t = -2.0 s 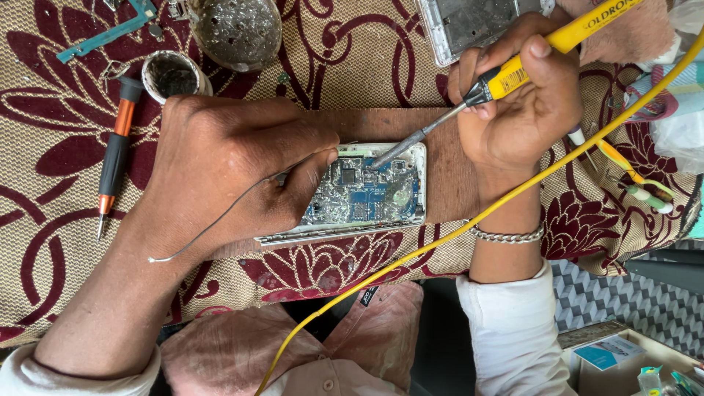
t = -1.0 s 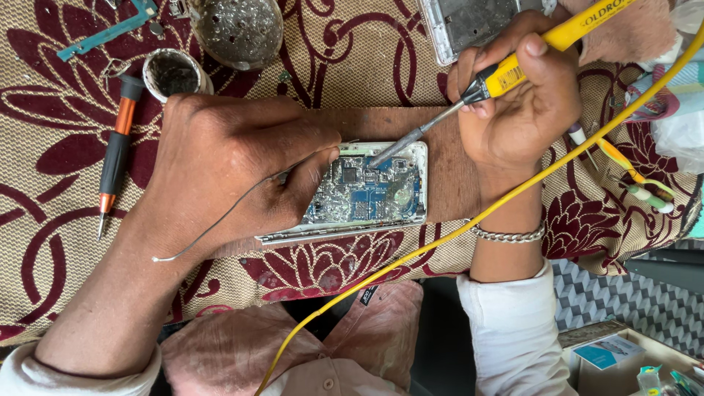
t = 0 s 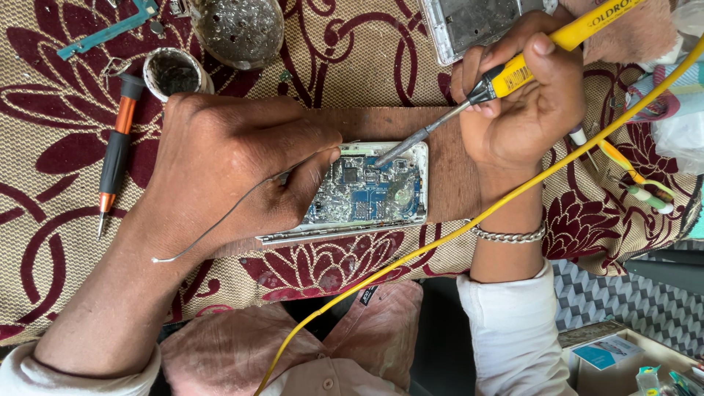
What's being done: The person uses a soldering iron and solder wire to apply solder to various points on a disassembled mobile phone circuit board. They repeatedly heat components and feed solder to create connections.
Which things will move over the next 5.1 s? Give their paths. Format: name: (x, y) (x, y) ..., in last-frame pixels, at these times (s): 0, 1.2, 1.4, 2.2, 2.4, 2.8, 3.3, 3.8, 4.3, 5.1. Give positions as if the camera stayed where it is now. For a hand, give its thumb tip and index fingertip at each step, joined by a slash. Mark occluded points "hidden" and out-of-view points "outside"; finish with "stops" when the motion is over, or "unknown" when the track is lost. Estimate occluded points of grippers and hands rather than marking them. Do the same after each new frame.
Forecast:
yellow soldering iron: (516, 76) (526, 72) (518, 72) (522, 73) (517, 74) (520, 83) (517, 95) (528, 87) (519, 89) (523, 91)
left hand: (320, 153)/(333, 138) (321, 163)/(332, 154) (318, 163)/(330, 154) (317, 161)/(332, 154) (318, 163)/(336, 151) (317, 163)/(332, 154) stops
right hand: (551, 43)/(508, 82) (562, 37)/(514, 81) (553, 34)/(510, 77) (556, 40)/(513, 79) (550, 42)/(510, 82) (554, 55)/(509, 81) (553, 75)/(508, 90) (573, 65)/(521, 80) (555, 79)/(517, 82) (562, 80)/(513, 87)

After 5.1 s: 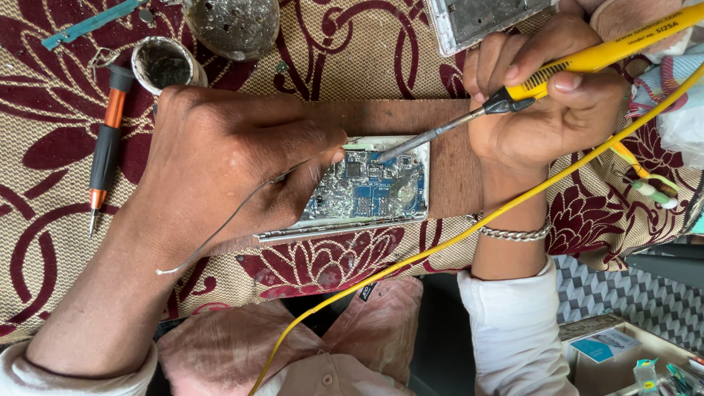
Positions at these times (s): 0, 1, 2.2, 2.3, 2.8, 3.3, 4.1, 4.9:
yellow soldering iron: (533, 85) (538, 84) (538, 83) (538, 84) (541, 87) (571, 79) (596, 85) (563, 73)
right hand: (576, 73)/(523, 79) (577, 72)/(528, 78) (577, 73)/(528, 76) (580, 71)/(531, 75) (584, 72)/(530, 79) (638, 62)/(554, 82) (646, 65)/(594, 80) (594, 39)/(561, 48)

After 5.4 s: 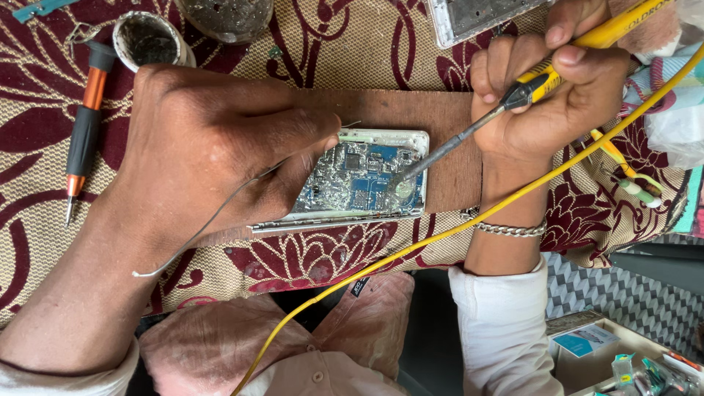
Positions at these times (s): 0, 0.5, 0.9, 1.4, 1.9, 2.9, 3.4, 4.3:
yellow soldering iron: (543, 78) (540, 77) (530, 94) (511, 104) (507, 103) (510, 103) (517, 99) (525, 94)
thin solder wire: (239, 190) (240, 192) (247, 198) (253, 196) (251, 196) (253, 196) (257, 195) (262, 196)
left hand: (319, 133)/(335, 125) (315, 137)/(334, 124) (311, 140)/(328, 134) (311, 145)/(332, 130) (303, 148)/(324, 130) (299, 145)/(323, 129) (309, 142)/(319, 130) (300, 143)/(319, 128)
right hand: (580, 48)/(550, 48) (576, 48)/(546, 52) (572, 67)/(541, 66) (551, 77)/(528, 71) (546, 84)/(523, 79) (549, 78)/(523, 79) (551, 78)/(528, 71) (562, 71)/(532, 72)

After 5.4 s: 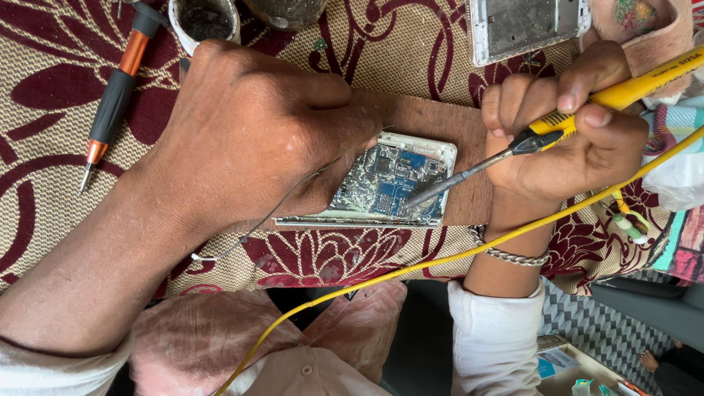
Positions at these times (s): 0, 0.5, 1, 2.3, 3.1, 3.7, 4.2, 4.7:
left hand: (333, 146)/(364, 129) (333, 150)/(367, 128) (333, 155)/(371, 127) (331, 151)/(373, 124) (342, 148)/(377, 121) stops
right hand: (593, 110)/(567, 106) (587, 108)/(561, 103) (587, 108)/(560, 102) (585, 137)/(562, 113) (582, 128)/(556, 109) (588, 121)/(559, 106) (589, 123)/(558, 105) (583, 130)/(555, 111)

